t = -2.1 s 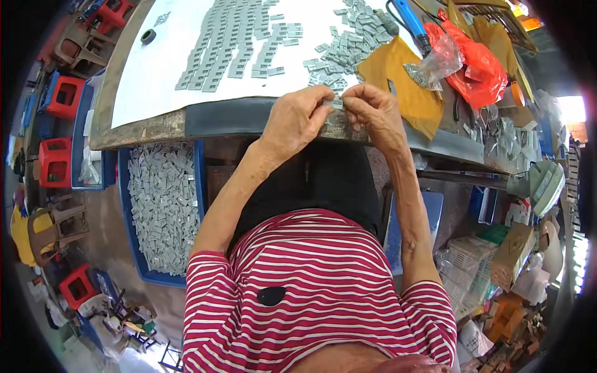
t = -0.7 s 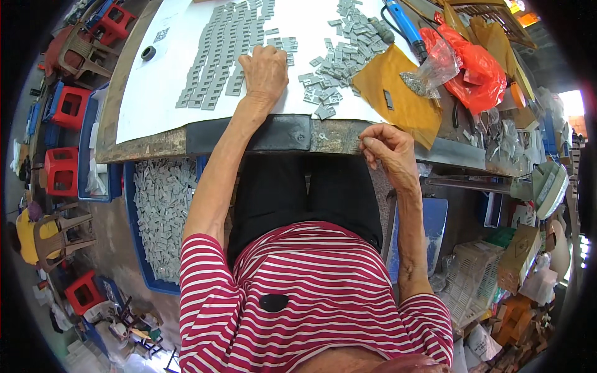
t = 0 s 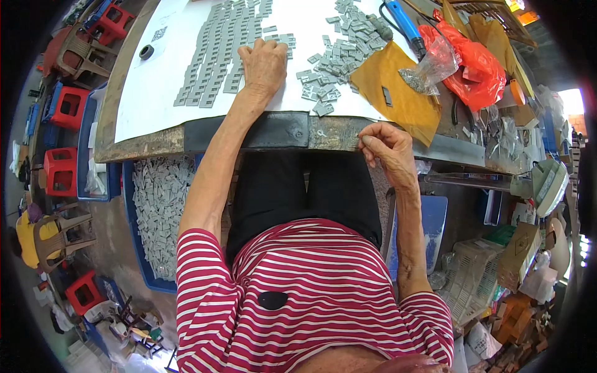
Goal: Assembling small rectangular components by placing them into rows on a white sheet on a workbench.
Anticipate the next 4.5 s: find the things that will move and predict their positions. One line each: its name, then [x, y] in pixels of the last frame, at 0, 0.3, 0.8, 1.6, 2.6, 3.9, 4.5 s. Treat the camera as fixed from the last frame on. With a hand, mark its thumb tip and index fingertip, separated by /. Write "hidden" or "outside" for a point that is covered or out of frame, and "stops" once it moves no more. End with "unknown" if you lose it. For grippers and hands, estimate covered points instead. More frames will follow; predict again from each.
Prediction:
small grey rectangular plate: hidden hidden hidden [314, 91] [329, 115] [338, 126] [343, 131]
left hand: [279, 56]/[281, 57] [293, 71]/[296, 65] [293, 74]/[294, 69] [309, 101]/[308, 86] [325, 125]/[328, 107] [335, 133]/[342, 115] [334, 137]/[342, 127]

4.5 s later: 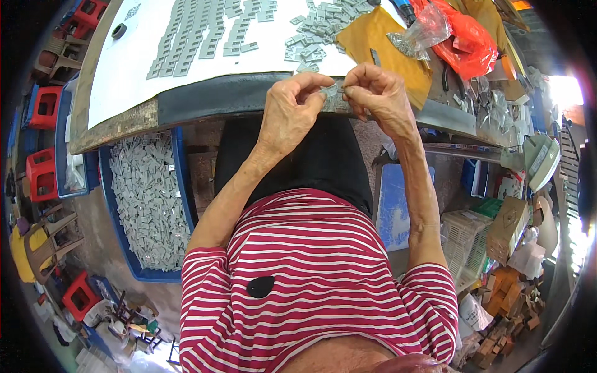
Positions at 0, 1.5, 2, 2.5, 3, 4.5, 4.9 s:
small grey rectangular plate: [330, 91] [339, 103] [340, 105] [340, 97] [277, 67] [238, 33] hidden
left hand: [320, 97]/[329, 87] [336, 109]/[341, 95] [337, 112]/[338, 99] [337, 103]/[341, 88] [284, 71]/[283, 61] [242, 35]/[243, 30] [251, 48]/[252, 41]
right hand: [348, 90]/[346, 87] [348, 112]/[345, 109] [350, 104]/[349, 103] [348, 94]/[348, 95] [337, 70]/[329, 72] [352, 95]/[345, 94] [345, 96]/[341, 95]

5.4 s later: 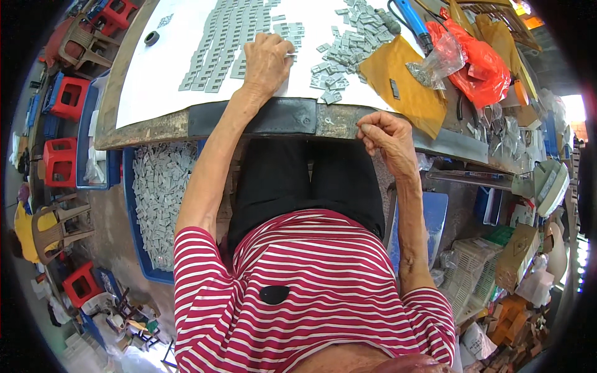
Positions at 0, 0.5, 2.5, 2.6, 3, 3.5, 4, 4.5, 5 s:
small grey rectangular plate: hidden hidden [319, 86] [319, 86] [334, 102] [334, 108] [335, 109] [340, 114] [341, 115]
tiny metal insert: hidden hidden hidden hidden [404, 78] [376, 97] [344, 107] [345, 111] hidden
left hand: [288, 60]/[291, 53] [290, 54]/[293, 50] [319, 93]/[323, 81] [319, 93]/[324, 81] [331, 99]/[330, 92] [328, 103]/[331, 99] [327, 105]/[329, 104] [333, 110]/[336, 111] [335, 111]/[337, 110]
right hand: [365, 126]/[361, 125] [368, 128]/[364, 126] [398, 81]/[400, 79] [399, 81]/[400, 78] [406, 78]/[405, 84] [382, 96]/[376, 96] [352, 107]/[350, 105] [348, 112]/[348, 109] [349, 112]/[345, 111]

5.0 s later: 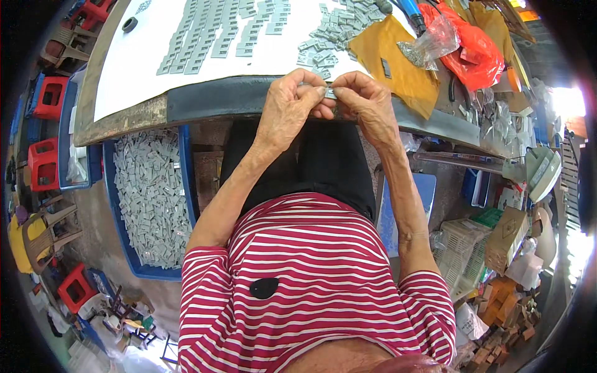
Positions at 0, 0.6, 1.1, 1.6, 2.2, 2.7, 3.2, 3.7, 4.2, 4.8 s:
small grey rectangular plate: [330, 93] [327, 85] [319, 74] [318, 67] [318, 67] [317, 67] [317, 68] [317, 69] [319, 71] [285, 44]
left hand: [324, 89]/[326, 87] [323, 93]/[322, 83] [316, 87]/[315, 74] [314, 83]/[311, 70] [316, 83]/[311, 72] [314, 82]/[310, 72] [315, 83]/[311, 73] [314, 84]/[310, 72] [316, 83]/[315, 72] [283, 55]/[279, 47]
right hand: [339, 90]/[334, 89] [337, 83]/[333, 82] [331, 75]/[326, 75] [332, 68]/[323, 67] [329, 69]/[322, 69] [329, 69]/[321, 68] [329, 69]/[321, 68] [328, 71]/[321, 69] [328, 72]/[324, 72] [331, 66]/[323, 64]

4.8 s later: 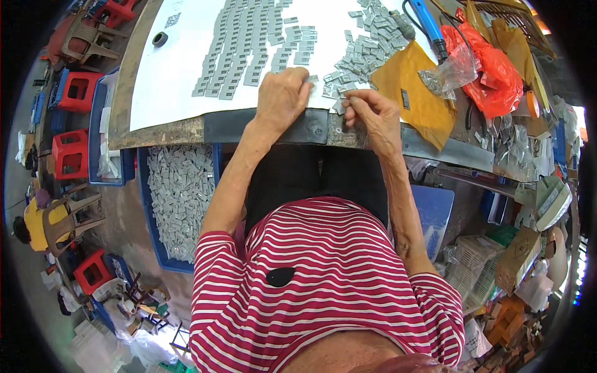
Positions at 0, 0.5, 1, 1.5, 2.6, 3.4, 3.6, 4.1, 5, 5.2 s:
small grey rectangular plate: [312, 79] [306, 74] [304, 66] hidden [301, 66] stops
small grey rectangular plate: hidden hidden hidden hidden [350, 97] [364, 106] [361, 106] [355, 109] [356, 118] [358, 119]
tiny metal insert: hidden hidden hidden hidden hidden [398, 92] [378, 102] [363, 104] hidden hidden
left hand: [310, 85]/[306, 78] [300, 79]/[298, 72] [296, 71]/[296, 68] [326, 82]/[325, 76] [344, 104]/[343, 97] [360, 108]/[363, 102] [356, 108]/[359, 102] [355, 113]/[359, 105] [353, 109]/[352, 108] [354, 113]/[352, 113]
right hand: [353, 99]/[346, 96] [375, 130]/[369, 125] [380, 141]/[374, 135] [416, 118]/[412, 113] [406, 93]/[409, 91] [405, 91]/[400, 93] [385, 99]/[382, 98] [370, 103]/[366, 102] [365, 123]/[366, 119] [365, 123]/[365, 119]

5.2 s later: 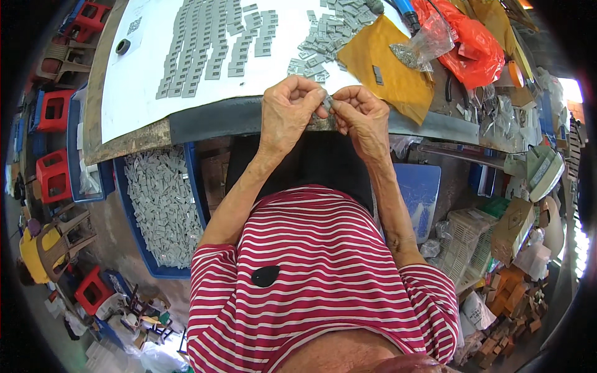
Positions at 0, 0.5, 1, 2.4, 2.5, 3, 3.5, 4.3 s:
small grey rectangular plate: [326, 100] [325, 102] [325, 103] [266, 67] [266, 66] [264, 59] hidden hidden

